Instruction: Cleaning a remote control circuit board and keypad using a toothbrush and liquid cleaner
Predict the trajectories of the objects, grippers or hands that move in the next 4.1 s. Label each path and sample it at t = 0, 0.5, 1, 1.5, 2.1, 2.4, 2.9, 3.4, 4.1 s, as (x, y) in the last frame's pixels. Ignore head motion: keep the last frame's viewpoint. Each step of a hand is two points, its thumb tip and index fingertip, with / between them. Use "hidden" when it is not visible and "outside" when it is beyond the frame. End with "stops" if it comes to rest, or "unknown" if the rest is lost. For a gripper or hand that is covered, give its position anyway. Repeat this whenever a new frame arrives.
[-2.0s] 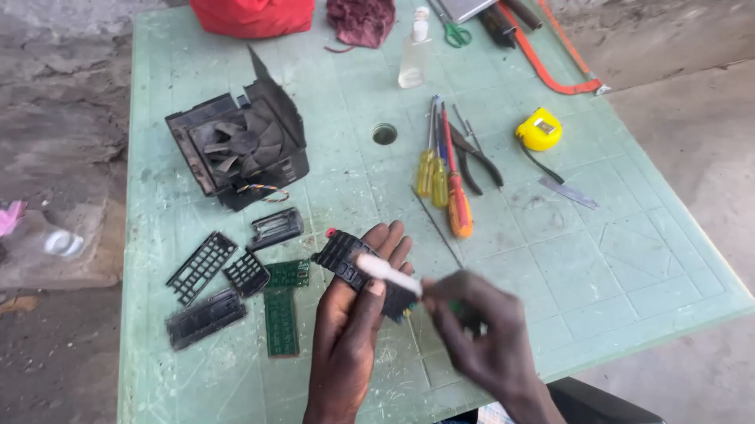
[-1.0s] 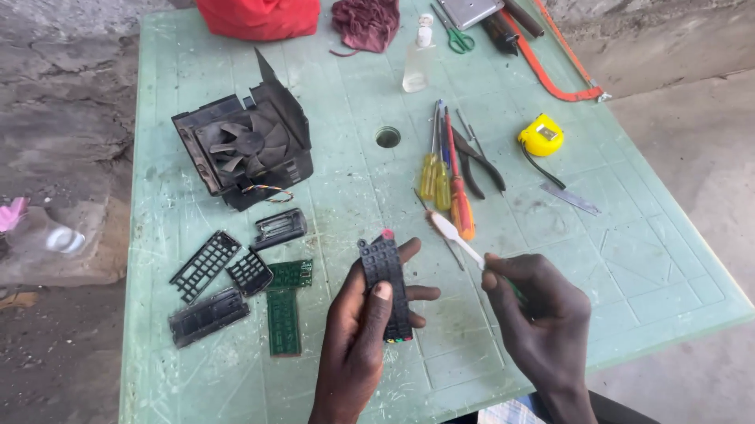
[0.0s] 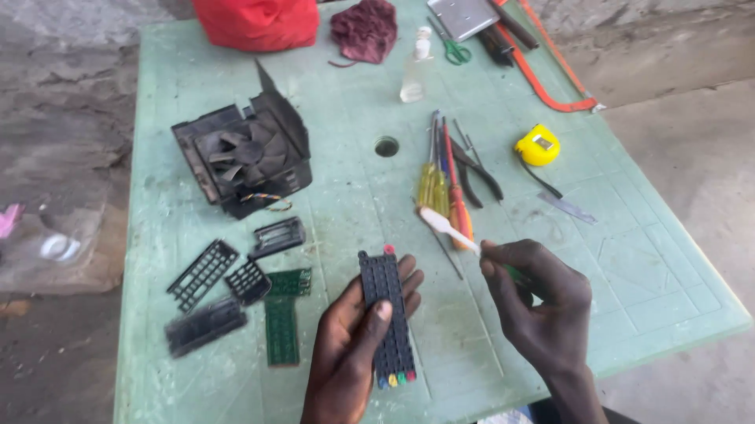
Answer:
black rubber keypad: (387, 316) (390, 312) (383, 288) (408, 344) (375, 298) (366, 294) (380, 271) (381, 274) (382, 281)
white and green toothbrush: (474, 249) (460, 246) (439, 268) (460, 258) (420, 343) (409, 322) (418, 268) (451, 249) (453, 287)
left hand: (388, 300)/(403, 261) (399, 316)/(397, 256) (388, 317)/(376, 251) (409, 317)/(410, 289) (366, 289)/(391, 273) (355, 283)/(378, 266) (363, 287)/(377, 266) (350, 296)/(364, 269) (337, 298)/(355, 280)
right hand: (488, 261)/(487, 262) (478, 260)/(469, 258) (411, 297)/(412, 273) (412, 292)/(406, 271) (424, 359)/(420, 345) (417, 344)/(412, 344) (428, 289)/(421, 286) (452, 276)/(449, 263) (458, 312)/(455, 290)

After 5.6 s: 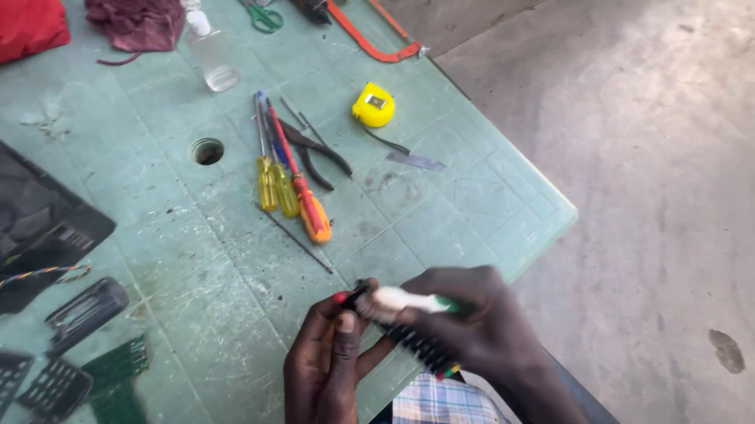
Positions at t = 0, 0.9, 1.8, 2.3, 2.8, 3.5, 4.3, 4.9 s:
black rubber keypad: (399, 330) hidden (452, 227) stops
white and green toothbrush: (427, 303) hidden (417, 256) (346, 317) (216, 367) (230, 347) (274, 360) (226, 379)
small green circuit board with red-brown back: (116, 364) (116, 364) (33, 415) (141, 380) (149, 383) (163, 370) (170, 381) (173, 381)
left hand: (347, 319)/(359, 298) outside (11, 413)/(13, 414) (65, 405)/(133, 326) (74, 413)/(133, 327) (100, 395)/(148, 323) (119, 403)/(157, 334) (121, 416)/(154, 341)

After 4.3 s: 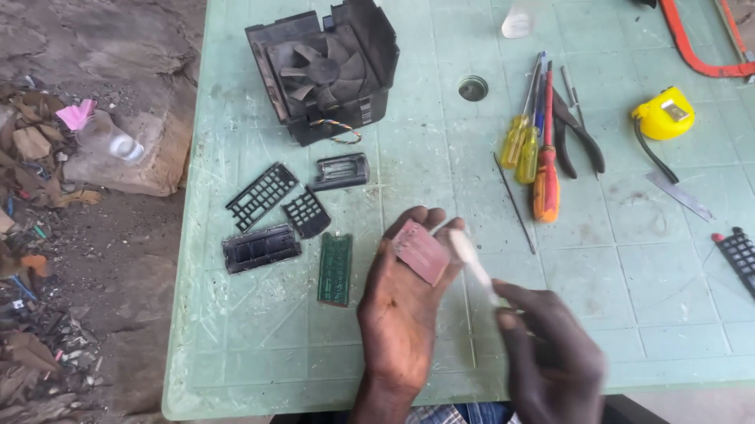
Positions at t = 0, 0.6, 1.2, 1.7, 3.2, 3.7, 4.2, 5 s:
white and green toothbrush: (490, 289) (453, 279) (497, 297) (476, 290) (449, 287) (567, 306) (529, 329) (547, 264)
small green circuit board with red-brown back: (421, 252) (435, 254) (400, 242) (412, 254) (429, 267) (416, 266) (453, 287) (479, 284)
left hand: (387, 245)/(421, 211) (395, 255)/(425, 215) (361, 240)/(401, 198) (368, 239)/(409, 210) (359, 253)/(426, 218) (335, 255)/(432, 224) (484, 305)/(458, 235) (498, 310)/(487, 251)
right hand: (502, 310)/(494, 285) (482, 302)/(466, 287) (514, 326)/(499, 304) (507, 305)/(484, 302) (474, 316)/(457, 298) (584, 327)/(565, 305) (578, 335)/(557, 327) (500, 290)/(494, 284)

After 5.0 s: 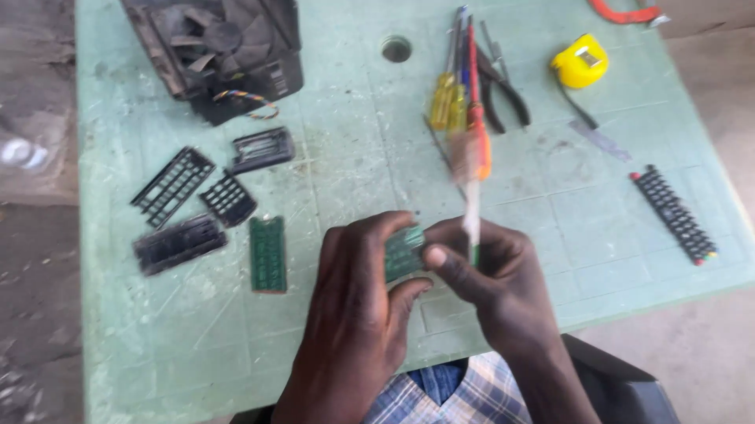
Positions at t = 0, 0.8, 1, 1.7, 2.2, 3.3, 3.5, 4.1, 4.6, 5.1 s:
white and green toothbrush: (473, 224) (501, 236) (527, 264) (476, 275) (501, 275) outside outside (635, 208) (635, 229) (632, 227)
small green circuit board with red-brown back: (403, 253) (397, 257) (369, 254) (383, 255) (365, 253) (336, 260) (343, 232) (394, 267) (384, 264) (378, 265)
clear bottle of liquid cleaner: hidden hidden hidden hidden hidden outside outside (527, 194) (536, 200) (544, 191)
left hand: (427, 278)/(408, 217) (415, 287)/(396, 207) (391, 288)/(370, 192) (411, 286)/(390, 218) (373, 292)/(362, 217) (348, 278)/(339, 230) (364, 256)/(341, 201) (421, 308)/(402, 219) (419, 301)/(391, 212) (406, 304)/(387, 212)
right hand: (429, 257)/(425, 251) (472, 276)/(448, 264) (539, 287)/(528, 257) (482, 284)/(480, 275) (516, 278)/(516, 274) outside (482, 2)/outside (560, 212)/(544, 164) (662, 239)/(542, 181) (612, 190)/(544, 174)

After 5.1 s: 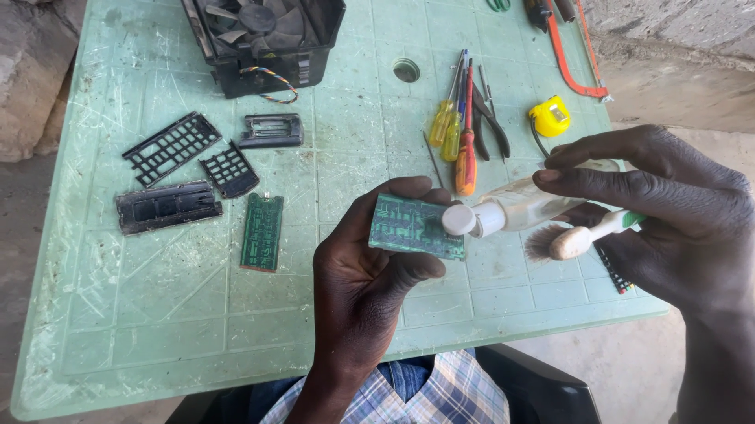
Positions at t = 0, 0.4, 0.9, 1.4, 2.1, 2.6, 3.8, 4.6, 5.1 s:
white and green toothbrush: (609, 225) (600, 228) (598, 240) (592, 244) (595, 251) (593, 250) (590, 248) (574, 221) (629, 160)
small green circuit board with red-brown back: (418, 227) (415, 228) (417, 228) (414, 229) (417, 229) (416, 229) (413, 226) (409, 214) (398, 198)
clear bottle of liquid cleaner: (533, 200) (527, 205) (537, 203) (534, 205) (539, 206) (540, 205) (547, 198) (508, 206) (578, 138)
left hand: (447, 257)/(425, 187) (448, 258)/(424, 186) (448, 260)/(423, 188) (444, 260)/(422, 189) (447, 261)/(423, 188) (446, 261)/(423, 188) (444, 259)/(420, 186) (442, 252)/(414, 170) (426, 233)/(388, 164)
right hand: (592, 199)/(552, 175) (620, 217)/(547, 177) (607, 212)/(552, 177) (562, 215)/(546, 179) (564, 222)/(547, 182) (603, 211)/(544, 182) (598, 226)/(544, 183) (513, 224)/(521, 185) (547, 176)/(570, 152)

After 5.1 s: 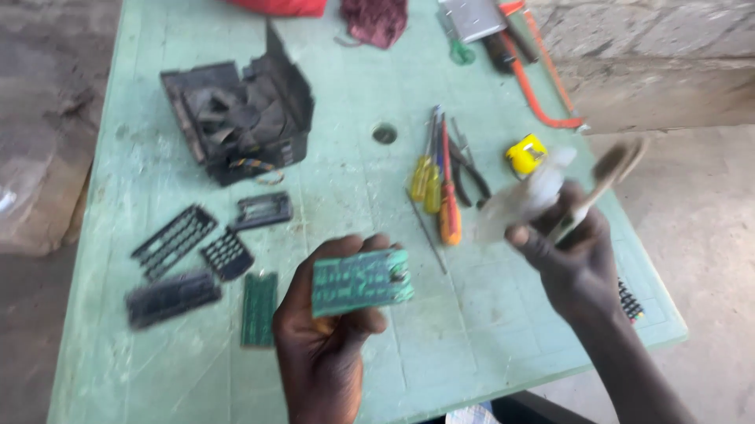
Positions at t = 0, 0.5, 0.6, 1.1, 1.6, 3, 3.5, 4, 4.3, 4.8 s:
white and green toothbrush: (583, 208) (502, 47) (500, 48) (566, 106) (504, 245) (468, 294) (468, 296) (462, 293) (458, 301) (467, 294)
small green circuit board with red-brown back: (361, 280) (332, 307) (321, 309) (354, 297) (377, 295) (384, 299) (381, 300) (380, 299) (387, 304) (385, 308)
clear bottle of liquid cleaner: (523, 200) (476, 68) (473, 67) (472, 68) (472, 68) hidden hidden hidden hidden hidden
left hand: (385, 314)/(353, 247) (316, 317)/(324, 283) (302, 317)/(314, 287) (352, 305)/(348, 272) (394, 317)/(371, 268) (395, 316)/(377, 275) (392, 314)/(375, 275) (395, 318)/(374, 274) (402, 324)/(383, 279) (398, 323)/(380, 280)
right hand: (510, 230)/(530, 204) (469, 84)/(488, 67) (465, 85)/(485, 73) (567, 114)/(540, 122) (516, 250)/(509, 245) (478, 311)/(472, 309) (475, 309)/(472, 307) (474, 306)/(469, 307) (473, 314)/(467, 312) (480, 308)/(472, 307)

